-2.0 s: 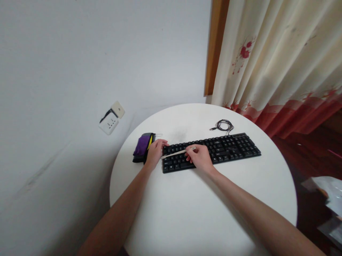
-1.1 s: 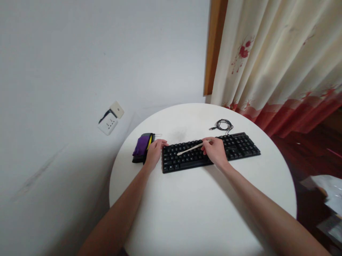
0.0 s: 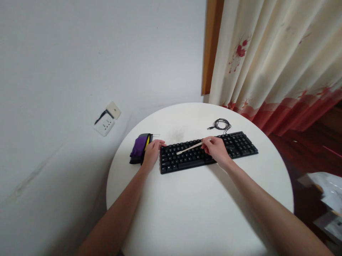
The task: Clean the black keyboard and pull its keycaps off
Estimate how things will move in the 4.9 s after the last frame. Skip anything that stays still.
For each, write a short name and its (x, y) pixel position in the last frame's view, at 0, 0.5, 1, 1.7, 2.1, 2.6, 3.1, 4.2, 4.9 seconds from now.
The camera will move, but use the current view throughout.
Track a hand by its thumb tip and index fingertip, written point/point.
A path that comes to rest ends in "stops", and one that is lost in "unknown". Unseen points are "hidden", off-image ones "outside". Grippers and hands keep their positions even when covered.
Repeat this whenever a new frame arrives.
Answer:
cream-colored cleaning brush: (192, 147) (198, 146) (203, 146) (211, 143) (198, 146) (221, 142) (218, 142) stops
right hand: (203, 140)/(202, 144) (210, 138)/(209, 143) (214, 138)/(213, 141) (221, 134)/(221, 137) (210, 137)/(209, 142) (233, 135)/(231, 137) (230, 135)/(228, 138) stops

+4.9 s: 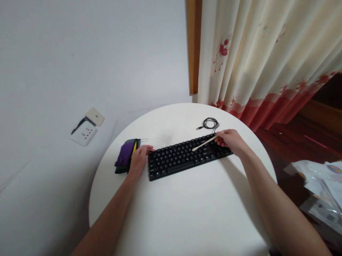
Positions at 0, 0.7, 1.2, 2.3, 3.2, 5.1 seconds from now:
cream-colored cleaning brush: (206, 142) (207, 143) (205, 142) (201, 143) (215, 141) (252, 134)
right hand: (217, 134)/(216, 138) (217, 136)/(217, 141) (216, 133)/(215, 138) (211, 134)/(212, 142) (226, 134)/(231, 140) (263, 127)/(265, 127)

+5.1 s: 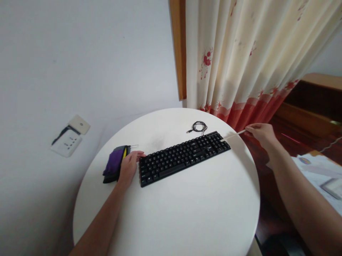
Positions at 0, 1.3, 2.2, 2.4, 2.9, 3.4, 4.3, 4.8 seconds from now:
cream-colored cleaning brush: (235, 134) (159, 166) (172, 162) (166, 164) (168, 164) (163, 166) (187, 156) (183, 157)
right hand: (244, 128)/(245, 128) (169, 158)/(174, 160) (181, 155)/(187, 157) (176, 156)/(180, 159) (178, 156)/(183, 159) (175, 158)/(180, 161) (196, 149)/(200, 152) (192, 150)/(197, 152)

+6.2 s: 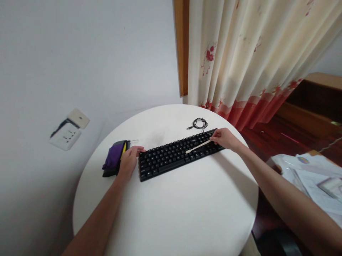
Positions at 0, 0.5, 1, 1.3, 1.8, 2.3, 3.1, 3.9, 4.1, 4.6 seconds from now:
cream-colored cleaning brush: (200, 145) (219, 138) (227, 135) (232, 133) (233, 133) (208, 133) (155, 167) (170, 162) (160, 167) (170, 162)
right hand: (210, 138)/(214, 140) (225, 132)/(230, 134) unknown

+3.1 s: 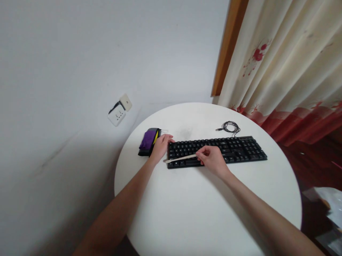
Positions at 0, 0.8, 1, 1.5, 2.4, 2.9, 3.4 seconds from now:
cream-colored cleaning brush: (183, 158) (197, 157) (187, 159) (197, 157) (201, 156) (206, 154) (219, 153)
right hand: (196, 153)/(198, 157) (210, 153)/(211, 157) (201, 155)/(204, 161) (211, 154)/(212, 158) (216, 152)/(217, 156) (220, 149)/(220, 153) (233, 148)/(235, 152)

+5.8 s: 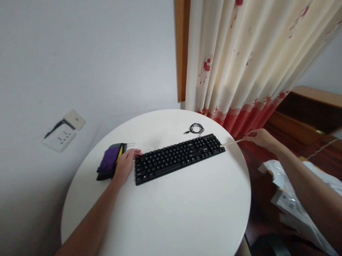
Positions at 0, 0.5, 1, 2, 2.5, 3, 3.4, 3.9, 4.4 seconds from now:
cream-colored cleaning brush: (234, 142) (213, 138) (148, 183) (158, 179) (185, 168) (193, 166) (184, 169) (208, 160) (210, 159)
right hand: (244, 137)/(246, 140) (225, 128)/(227, 132) (163, 182)/(165, 187) (173, 175)/(175, 181) (200, 167)/(201, 170) (208, 165)/(206, 167) (199, 166)/(199, 170) (223, 161)/(223, 165) (224, 157)/(224, 161)

